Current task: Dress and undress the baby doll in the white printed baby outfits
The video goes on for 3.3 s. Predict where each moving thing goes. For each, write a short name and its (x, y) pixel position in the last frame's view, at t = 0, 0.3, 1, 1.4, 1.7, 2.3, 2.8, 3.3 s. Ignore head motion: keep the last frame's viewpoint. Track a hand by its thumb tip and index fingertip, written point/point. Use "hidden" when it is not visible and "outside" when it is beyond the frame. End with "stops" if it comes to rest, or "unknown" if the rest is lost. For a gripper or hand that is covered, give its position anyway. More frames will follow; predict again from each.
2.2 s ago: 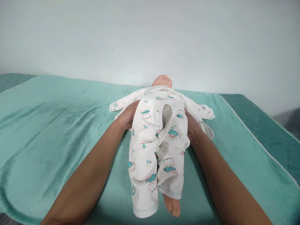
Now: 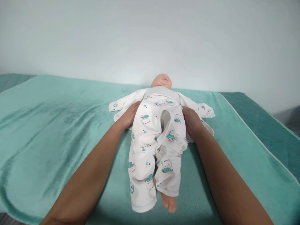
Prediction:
white printed baby pants: (157, 141) (157, 140) (157, 140) (157, 140) (156, 139) (160, 133) (161, 132) (159, 131)

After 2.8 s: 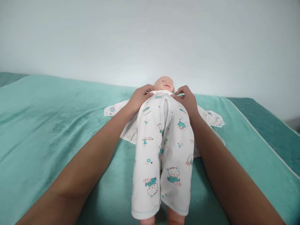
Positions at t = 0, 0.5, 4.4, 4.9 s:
baby doll: (164, 85) (164, 85) (169, 77) (168, 79)
white printed baby pants: (163, 142) (161, 141) (163, 150) (163, 149)
left hand: (153, 94)/(157, 93) (150, 103)/(156, 95) unknown
right hand: (173, 95)/(176, 95) (174, 102)/(167, 96) (177, 116)/(175, 116) (176, 118)/(175, 119)

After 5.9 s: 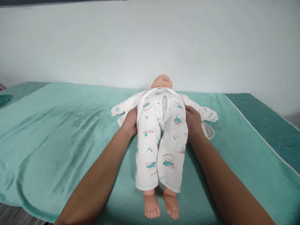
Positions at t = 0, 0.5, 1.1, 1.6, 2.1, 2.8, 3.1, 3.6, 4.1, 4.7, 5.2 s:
white printed baby pants: (161, 131) (161, 133) (162, 132) (161, 135) (159, 133) (159, 139) (157, 137) (154, 145) (157, 145) (159, 144) (160, 144)
white printed baby shirt: (199, 111) (192, 122) stops
left hand: (147, 109)/(149, 106) (140, 101)/(141, 98) (152, 97)/(150, 98) (148, 93)/(147, 95) (147, 99)/(152, 96) (136, 172)/(139, 158) (136, 180)/(140, 170) (127, 193)/(128, 198) (129, 196)/(126, 206) (130, 192)/(122, 205) (132, 193)/(128, 203)
right hand: (179, 109)/(179, 106) (178, 99)/(178, 98) (167, 94)/(170, 99) (168, 93)/(171, 96) (169, 96)/(165, 92) (167, 194)/(160, 174) (158, 181)/(153, 181) (157, 204)/(153, 215) (180, 203)/(170, 202) (183, 197)/(177, 198) (183, 207)/(178, 199)

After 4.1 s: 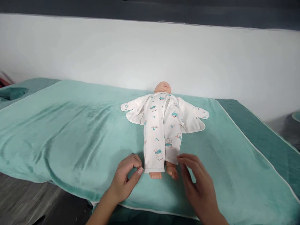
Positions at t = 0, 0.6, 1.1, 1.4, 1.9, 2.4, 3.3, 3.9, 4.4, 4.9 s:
left hand: (140, 168)/(138, 174) (140, 165)/(134, 175) (142, 166)/(139, 173) (147, 171)/(147, 166) (150, 172)/(151, 163) (147, 170)/(148, 162) (149, 170)/(150, 162) (147, 170)/(148, 165) (144, 170)/(144, 171) (148, 129)/(153, 125)
right hand: (179, 169)/(172, 166) (181, 167)/(177, 167) (181, 173)/(177, 167) (185, 179)/(180, 177) (174, 175)/(173, 172) (178, 172)/(176, 172) (169, 165)/(168, 167) (171, 172)/(169, 175) (177, 178)/(175, 177) (179, 134)/(172, 129)

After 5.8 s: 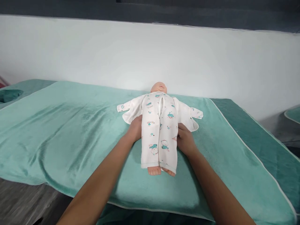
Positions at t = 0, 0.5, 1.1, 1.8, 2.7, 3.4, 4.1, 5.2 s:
white printed baby pants: (159, 129) (159, 132) (158, 136) stops
white printed baby shirt: (184, 114) (184, 114) (184, 118) (170, 114) (163, 115) (158, 111) (157, 113) (160, 115)
left hand: (149, 123)/(150, 122) (144, 134)/(146, 138) (132, 120)/(135, 120) (130, 119)/(133, 118) (128, 118)/(126, 119) (156, 128)/(159, 127) (145, 124)/(144, 133) (159, 89)/(159, 91)
right hand: (172, 131)/(168, 135) (176, 138)/(171, 141) (191, 121)/(193, 125) (176, 129)/(176, 123) (161, 103)/(163, 96) (168, 107)/(165, 102) (158, 94)/(156, 92) (162, 89)/(163, 92)

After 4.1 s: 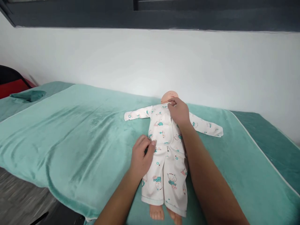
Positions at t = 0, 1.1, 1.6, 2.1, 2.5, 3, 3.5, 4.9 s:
left hand: (153, 141)/(150, 151) (171, 100)/(171, 102) (172, 104)/(172, 103) (171, 103)/(170, 102) (174, 104)/(171, 101) (168, 108)/(171, 104) (168, 110)/(168, 114) (174, 116)/(170, 115)
right hand: (170, 106)/(167, 102) (174, 101)/(175, 104) (173, 102)/(174, 105) (172, 104)/(172, 105) (170, 108)/(171, 106) (167, 113)/(169, 105) (174, 118)/(175, 121) (170, 120)/(172, 117)

